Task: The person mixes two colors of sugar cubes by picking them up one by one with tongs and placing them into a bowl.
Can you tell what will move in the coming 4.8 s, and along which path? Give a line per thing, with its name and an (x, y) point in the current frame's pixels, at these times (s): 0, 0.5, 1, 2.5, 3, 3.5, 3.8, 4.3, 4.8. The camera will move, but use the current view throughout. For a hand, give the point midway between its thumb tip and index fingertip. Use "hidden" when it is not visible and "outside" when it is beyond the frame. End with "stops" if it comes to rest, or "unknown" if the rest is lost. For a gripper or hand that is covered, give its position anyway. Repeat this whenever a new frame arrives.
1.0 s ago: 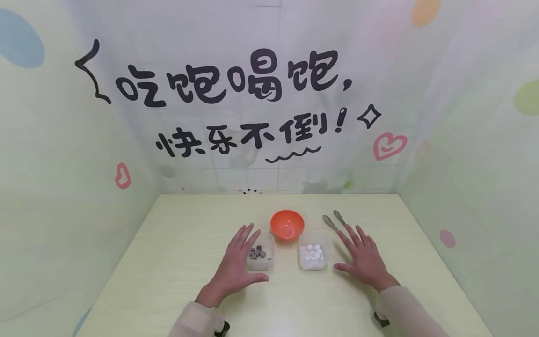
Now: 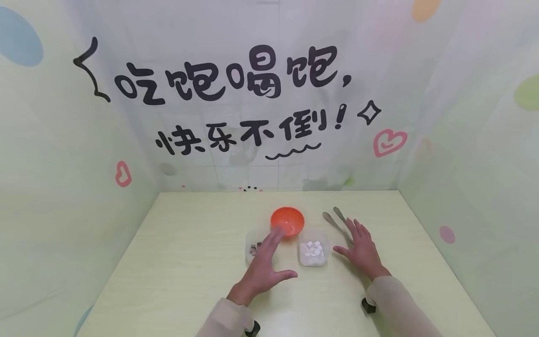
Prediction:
left hand: (284, 251) (296, 252) (297, 249) (299, 244) stops
right hand: (332, 233) (337, 229) (340, 230) (342, 235) (344, 233) (343, 232) (342, 232) (343, 234) (339, 241)

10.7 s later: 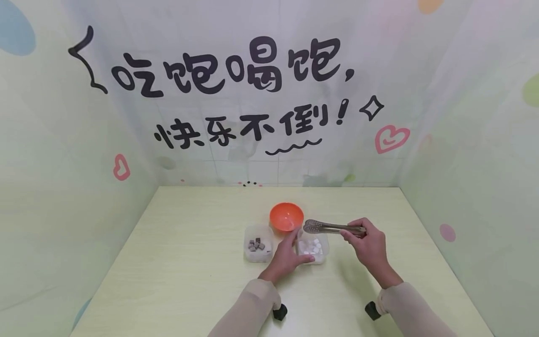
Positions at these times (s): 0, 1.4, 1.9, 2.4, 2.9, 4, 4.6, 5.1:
metal tongs: (334, 227) (319, 216) (319, 215) (326, 219) (331, 228) (331, 240) stops
right hand: (337, 229) (319, 216) (320, 215) (329, 219) (334, 227) (332, 236) stops

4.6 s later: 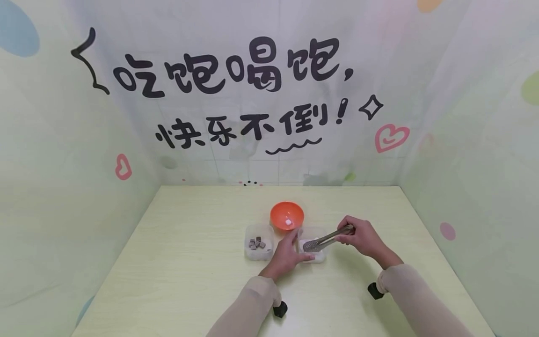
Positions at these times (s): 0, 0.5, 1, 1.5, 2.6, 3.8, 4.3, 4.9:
metal tongs: (328, 239) (327, 237) (325, 238) (327, 234) (328, 218) (318, 211) (321, 211) (332, 224)
right hand: (329, 235) (328, 234) (325, 235) (328, 232) (330, 216) (320, 210) (323, 210) (335, 223)

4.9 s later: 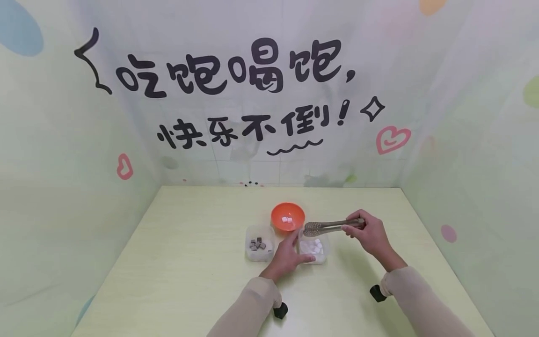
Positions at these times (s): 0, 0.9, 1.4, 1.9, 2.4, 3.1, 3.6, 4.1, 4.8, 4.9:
metal tongs: (334, 226) (333, 239) (331, 241) (330, 238) (334, 230) (332, 218) (324, 212) stops
right hand: (337, 224) (334, 236) (331, 236) (331, 234) (336, 227) (335, 215) (327, 210) (322, 209) (325, 210) (326, 211)

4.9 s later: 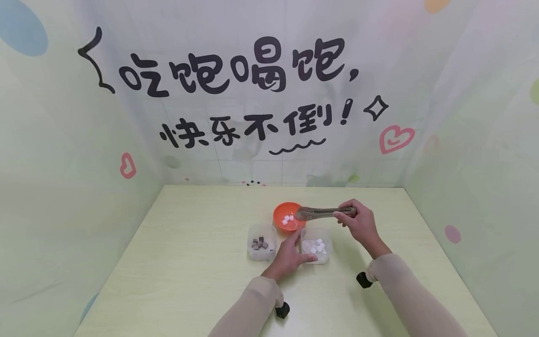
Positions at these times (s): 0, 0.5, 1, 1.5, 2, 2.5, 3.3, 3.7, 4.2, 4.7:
metal tongs: (326, 213) (332, 221) (334, 233) (332, 238) (331, 237) (331, 237) (336, 223) (332, 215) (324, 209) (321, 209)
right hand: (329, 211) (336, 218) (337, 230) (334, 235) (331, 235) (332, 234) (339, 220) (334, 213) (326, 208) (324, 208)

